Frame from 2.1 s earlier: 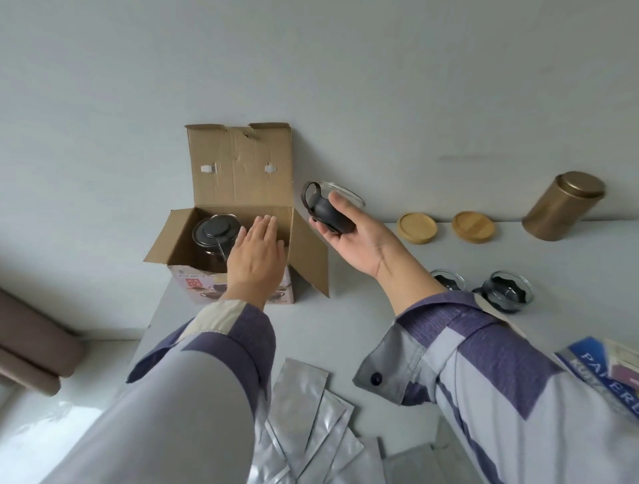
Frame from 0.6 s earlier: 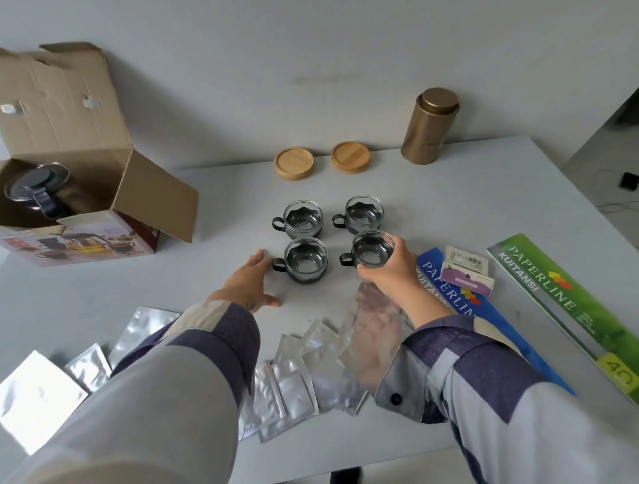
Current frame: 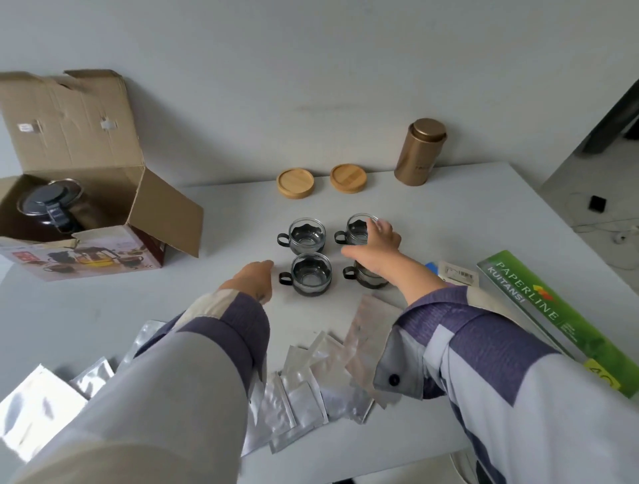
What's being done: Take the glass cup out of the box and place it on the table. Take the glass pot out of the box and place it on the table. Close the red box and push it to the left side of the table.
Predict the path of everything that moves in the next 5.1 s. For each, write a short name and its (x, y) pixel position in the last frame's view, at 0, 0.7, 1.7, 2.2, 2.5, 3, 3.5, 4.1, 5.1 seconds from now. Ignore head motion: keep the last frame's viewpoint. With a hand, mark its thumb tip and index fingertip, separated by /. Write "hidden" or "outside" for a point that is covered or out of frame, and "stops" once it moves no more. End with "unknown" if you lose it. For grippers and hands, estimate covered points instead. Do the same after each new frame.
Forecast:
glass teapot with black lid: (55, 207) (55, 207) (58, 155) (178, 166) (206, 197) (206, 200) (190, 198) stops
red cardboard tea set box: (90, 222) (90, 222) (90, 222) (90, 222) (90, 222) (90, 222) (82, 227) (26, 226) (80, 222)
left hand: (263, 295)/(270, 261) outside outside outside outside outside outside outside outside
right hand: (342, 249)/(368, 217) (63, 200)/(68, 196) (59, 140)/(79, 155) (180, 163)/(200, 175) (208, 198)/(227, 209) (201, 203)/(236, 203) (142, 225)/(162, 222) (71, 191)/(78, 172) (94, 144)/(113, 132)

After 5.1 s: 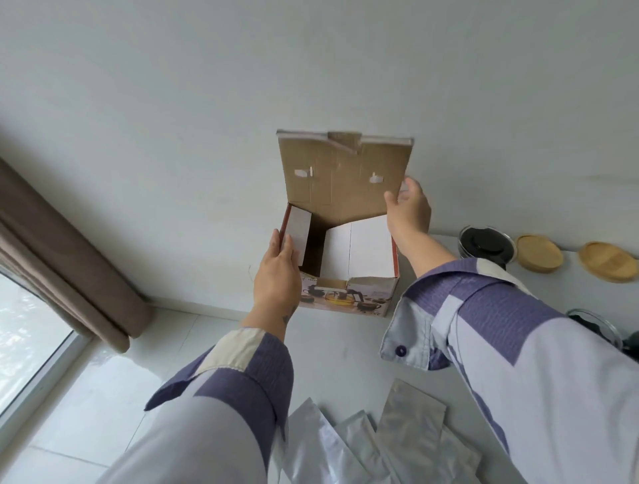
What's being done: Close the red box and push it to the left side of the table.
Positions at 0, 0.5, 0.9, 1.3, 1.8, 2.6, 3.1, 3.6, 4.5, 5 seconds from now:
red cardboard tea set box: (341, 255) (336, 258) (337, 258) (337, 258) (338, 256) (337, 254) (338, 255) (339, 254) (345, 229) (341, 223)
left hand: (289, 249)/(284, 230) (288, 261)/(251, 228) (274, 254)/(280, 239) (280, 251)/(285, 241) (289, 267)/(286, 242) (295, 269)/(296, 239) (299, 271)/(297, 242) (301, 274)/(299, 241) (313, 236)/(312, 216) (308, 225)/(310, 205)
right hand: (393, 191)/(403, 180) (395, 278)/(390, 238) (392, 264)/(384, 247) (389, 267)/(380, 249) (365, 296)/(366, 266) (343, 291)/(340, 280) (346, 279)/(345, 282) (347, 276)/(337, 262) (354, 239)/(404, 230) (365, 243)/(401, 225)

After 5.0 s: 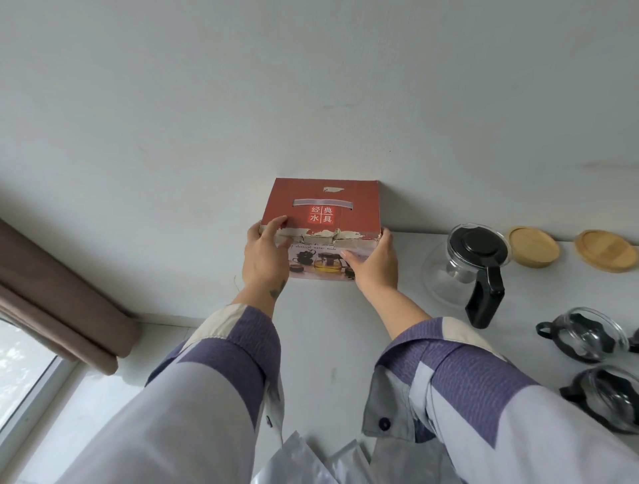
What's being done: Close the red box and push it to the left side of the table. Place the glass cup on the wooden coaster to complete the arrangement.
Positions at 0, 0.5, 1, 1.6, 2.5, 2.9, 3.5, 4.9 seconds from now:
glass cup with black handle: (611, 398) (611, 398) (611, 398) (611, 398) (611, 398) (611, 398) (611, 398) (551, 235)
red cardboard tea set box: (323, 228) (312, 226) stops
round wooden coaster: (533, 245) (533, 245) (533, 245) (530, 245) (540, 285) (547, 287) (592, 300) (592, 300)
left hand: (283, 235)/(284, 214) (411, 232)/(427, 207) (532, 342)/(518, 292) (525, 360)/(504, 296) (533, 341)/(505, 310) stops
right hand: (346, 251)/(384, 227) (492, 238)/(477, 213) (597, 285)/(576, 266) (518, 258)/(541, 244) (537, 304)/(543, 277) (553, 281)/(553, 266) (598, 411)/outside (531, 247)/(558, 225)

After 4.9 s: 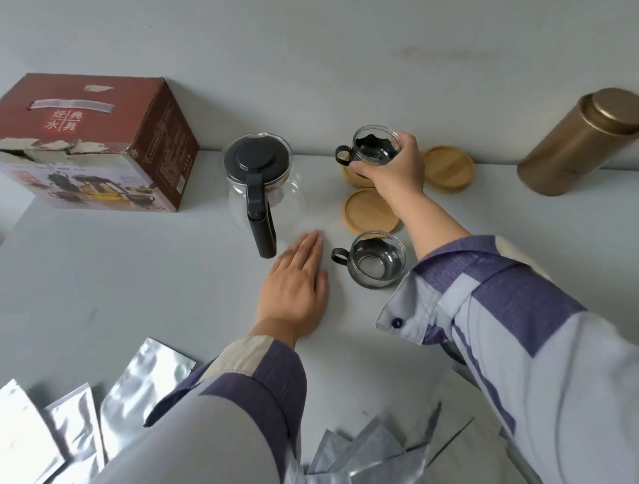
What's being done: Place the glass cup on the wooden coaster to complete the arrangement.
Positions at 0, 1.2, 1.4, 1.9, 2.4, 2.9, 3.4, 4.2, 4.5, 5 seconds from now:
glass cup with black handle: (376, 259) (376, 259) (375, 259) (378, 209) (376, 201) stops
round wooden coaster: (448, 168) (448, 168) (448, 168) (448, 168) (448, 168) (448, 168) (451, 165) (473, 204) (464, 219) (466, 218)
left hand: (323, 267)/(317, 235) (327, 269)/(316, 234) (326, 270)/(316, 234) (327, 268)/(316, 234) (325, 268)/(316, 234) (329, 269)/(325, 234) (362, 269)/(353, 241) stops
right hand: (349, 163)/(390, 136) (338, 278)/(402, 223) (344, 271)/(406, 239) (352, 223)/(403, 195) (352, 211)/(399, 186) (413, 189)/(431, 156) (436, 186)/(474, 170) (464, 223)/(468, 210) (452, 240)/(473, 204) (488, 229)/(504, 203)

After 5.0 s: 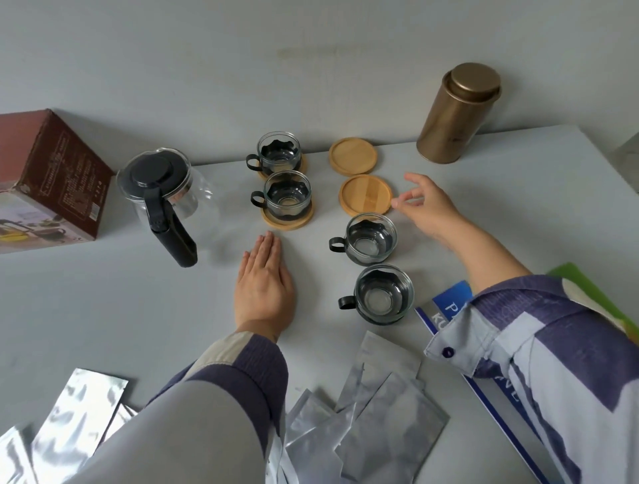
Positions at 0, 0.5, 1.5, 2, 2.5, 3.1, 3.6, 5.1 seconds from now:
glass cup with black handle: (383, 294) (386, 297) (404, 173) (355, 143) stops
glass cup with black handle: (369, 239) (369, 239) (369, 239) (369, 239) (369, 239) (367, 238) (374, 198) (366, 180)
left hand: (281, 259)/(273, 235) (284, 261)/(273, 233) (335, 269)/(325, 241) (332, 270)/(320, 243) (330, 271)/(318, 242) (331, 271)/(319, 243) stops
right hand: (390, 201)/(402, 176) (355, 319)/(405, 263) (385, 194)/(407, 163) (338, 154)/(362, 132) (363, 178)/(382, 161) (348, 260)/(383, 223) (355, 216)/(387, 185) (381, 217)/(398, 175)

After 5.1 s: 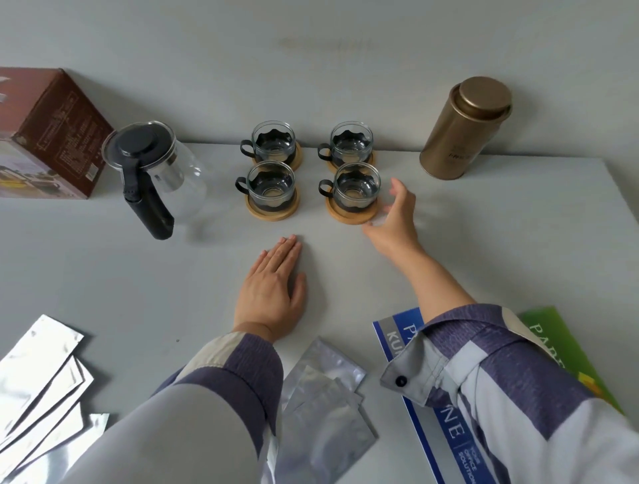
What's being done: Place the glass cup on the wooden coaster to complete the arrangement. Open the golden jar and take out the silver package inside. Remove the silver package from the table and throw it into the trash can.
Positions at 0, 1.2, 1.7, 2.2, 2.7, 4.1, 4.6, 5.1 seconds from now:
golden jar lid: (483, 98) (470, 99) (481, 88) (528, 130) (452, 211) (466, 236) stops
bunch of silver foil packets: (321, 414) (321, 414) (321, 414) (321, 414) (321, 414) (321, 414) (263, 397) (259, 396)
left hand: (302, 273)/(299, 239) (491, 136)/(455, 100) (488, 140)/(450, 102) (485, 141)/(450, 102) (487, 140)/(447, 99) (215, 447)/(201, 359) (205, 473)/(200, 376) (210, 449)/(200, 370)
right hand: (364, 224)/(391, 184) (464, 96)/(461, 76) (473, 80)/(463, 66) (529, 103)/(521, 113) (442, 226)/(458, 204) (314, 436)/(330, 347) (266, 457)/(322, 364) (226, 460)/(266, 411)

